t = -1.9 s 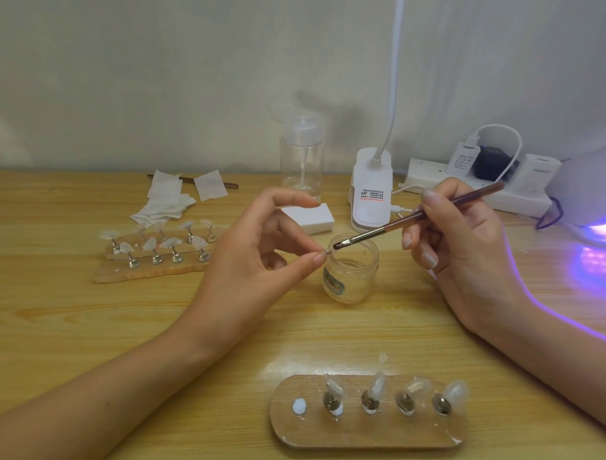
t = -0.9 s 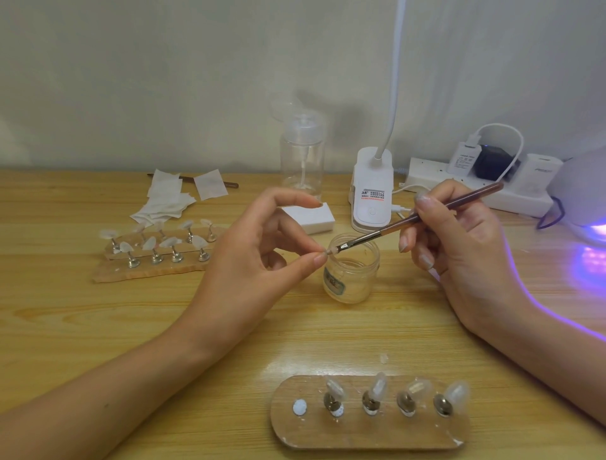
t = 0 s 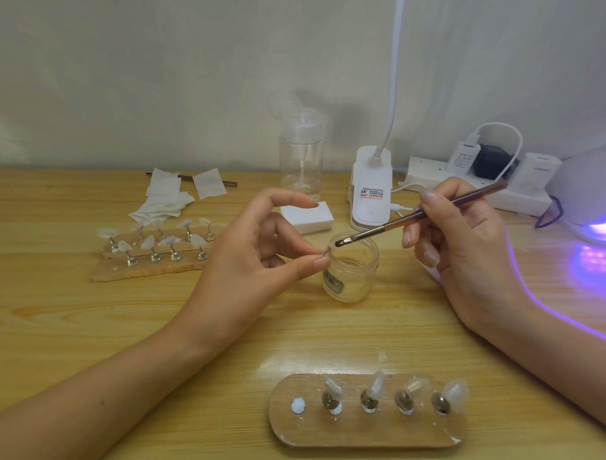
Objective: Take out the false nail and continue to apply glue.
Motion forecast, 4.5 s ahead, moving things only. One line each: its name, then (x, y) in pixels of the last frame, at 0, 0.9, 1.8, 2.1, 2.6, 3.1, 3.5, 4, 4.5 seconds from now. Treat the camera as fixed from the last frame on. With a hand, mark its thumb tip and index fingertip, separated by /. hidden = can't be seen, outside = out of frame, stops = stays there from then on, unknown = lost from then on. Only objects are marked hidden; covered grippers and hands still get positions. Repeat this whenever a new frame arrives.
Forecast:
brown nail brush: (421, 214) (452, 210) (451, 209) (448, 208) (448, 208) (448, 209) (436, 209) (427, 219) (418, 219)
oval wooden nail holder base: (367, 414) (367, 414) (367, 414) (367, 414) (369, 412) (356, 376) stops
false nail on metal peg: (328, 250) (329, 252) (314, 374) (306, 400) (291, 368) stops
false nail on metal peg: (331, 394) (331, 394) (331, 394) (331, 394) (331, 394) (331, 394) (325, 364) (329, 379) (329, 200)
left hand: (332, 260)/(317, 203) (329, 254)/(322, 205) (327, 365)/(326, 247) (314, 393)/(321, 287) outside/(337, 298) (346, 405)/(331, 275) (327, 365)/(341, 280) (323, 363)/(375, 290) (346, 203)/(329, 93)
right hand: (422, 182)/(434, 209) (452, 185)/(464, 205) (453, 183)/(462, 203) (452, 184)/(458, 204) (452, 184)/(458, 204) (452, 184)/(455, 205) (443, 177)/(442, 204) (414, 199)/(421, 219) (400, 206)/(406, 225)

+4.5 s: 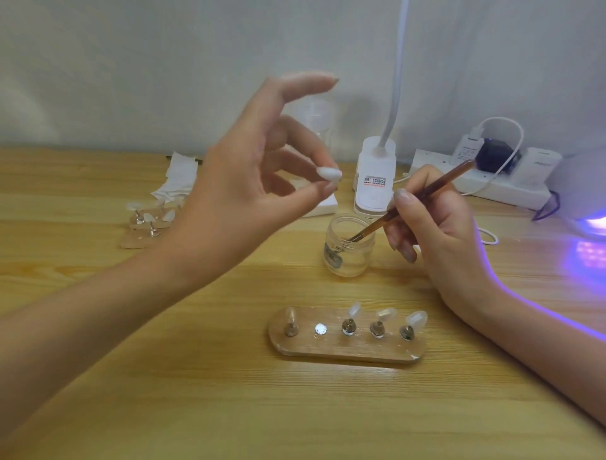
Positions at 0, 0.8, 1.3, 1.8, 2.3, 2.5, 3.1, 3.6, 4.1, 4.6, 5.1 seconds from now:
false nail on metal peg: (328, 175) (324, 218) (329, 226) (331, 225) (333, 226) (328, 226) (330, 227) stops
left hand: (345, 182)/(334, 83) (324, 224)/(309, 148) (325, 230)/(317, 158) (324, 227)/(322, 163) (325, 229)/(325, 166) (327, 228)/(326, 168) (333, 237)/(328, 172) (334, 239)/(330, 175) (333, 238)/(329, 176) (325, 231)/(328, 176) (327, 229)/(332, 177)
right hand: (397, 190)/(400, 207) (429, 182)/(429, 191) (414, 180)/(420, 197) (424, 175)/(430, 192) (423, 180)/(428, 195) (421, 177)/(425, 193) (422, 178)/(427, 194) (431, 177)/(436, 192) (422, 181)/(427, 196) stops

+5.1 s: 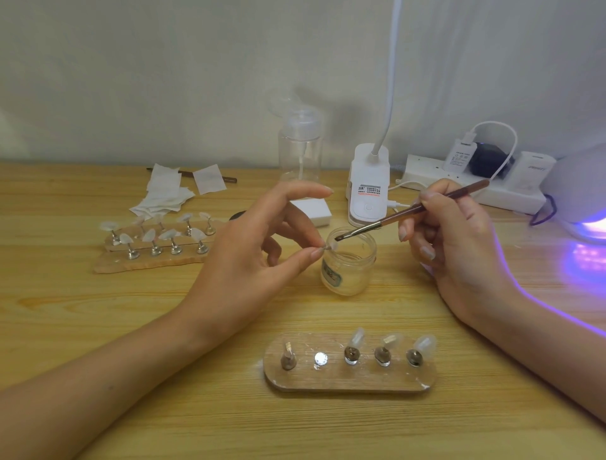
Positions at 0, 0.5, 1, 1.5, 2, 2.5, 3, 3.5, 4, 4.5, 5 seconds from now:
left hand: (322, 245)/(326, 189) (322, 242)/(328, 187) (323, 242)/(327, 188) (324, 244)/(321, 183) (327, 249)/(320, 174) (333, 254)/(321, 177) (332, 254)/(322, 180) (323, 248)/(324, 192) stops
right hand: (421, 188)/(428, 204) (414, 189)/(423, 206) (425, 185)/(431, 204) (428, 188)/(433, 205) (422, 190)/(427, 206) (432, 185)/(437, 203) (421, 187)/(428, 206) (415, 194)/(415, 215) (421, 188)/(420, 208) (428, 183)/(428, 205) (417, 184)/(421, 205)

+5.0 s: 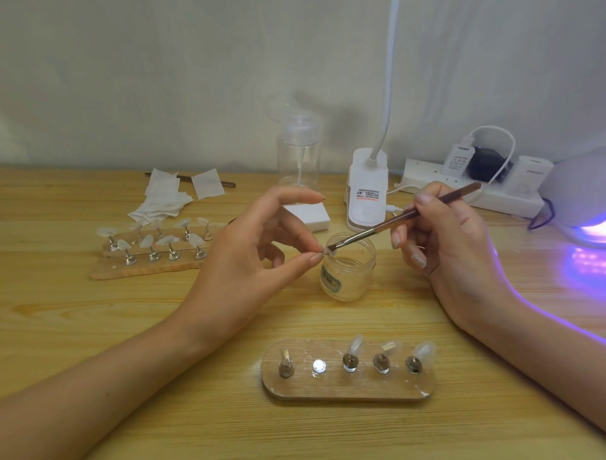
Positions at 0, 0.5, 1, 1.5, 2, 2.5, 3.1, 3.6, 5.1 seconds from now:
right hand: (415, 189)/(419, 211) (421, 188)/(426, 207) (418, 194)/(421, 211) (417, 190)/(418, 209) (423, 190)/(427, 209) (422, 189)/(422, 208) (429, 188)/(429, 207) (420, 192)/(423, 211) (423, 191)/(424, 210)

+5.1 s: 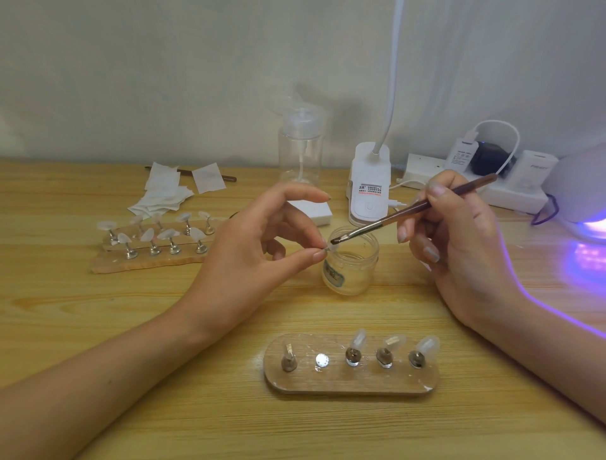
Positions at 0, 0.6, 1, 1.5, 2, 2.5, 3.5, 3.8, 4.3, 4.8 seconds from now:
brown nail brush: (415, 209) (416, 207) (415, 207) (413, 210) (420, 207) (417, 209) (419, 210) (422, 209) (425, 205) (432, 203)
false nail on metal peg: (329, 247) (329, 247) (331, 247) (329, 247) (332, 246) (329, 247) (329, 247) (332, 247) (327, 234) (352, 271)
left hand: (325, 249)/(326, 197) (327, 250)/(328, 201) (325, 251)/(329, 202) (326, 251)/(326, 192) (327, 251)/(330, 191) (326, 251)/(330, 193) (328, 252)/(331, 195) (327, 253)/(331, 196) (322, 239)/(320, 187) (373, 260)/(366, 153)

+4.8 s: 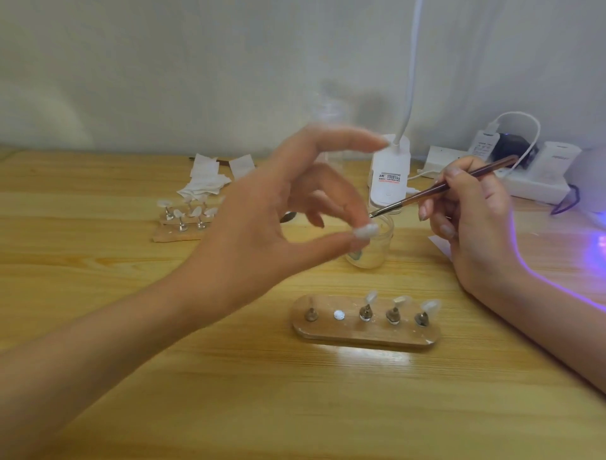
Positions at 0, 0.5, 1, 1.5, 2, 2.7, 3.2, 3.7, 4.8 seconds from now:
brown nail brush: (444, 187) (438, 191) (437, 190) (437, 190) (440, 188) (441, 189) (441, 190) (432, 192) (423, 191)
false nail on metal peg: (365, 231) (348, 315) (348, 310) (339, 306) (338, 315) stops
false nail on metal peg: (367, 306) (367, 306) (367, 306) (367, 306) (370, 303) (348, 202) (345, 211) (348, 215) (349, 217)
left hand: (381, 222)/(378, 138) (354, 316)/(370, 239) (356, 313)/(372, 243) (352, 313)/(368, 243) (385, 314)/(418, 237) (361, 208)/(358, 127) (351, 208)/(337, 140) (347, 221)/(331, 148) (345, 219)/(340, 164)

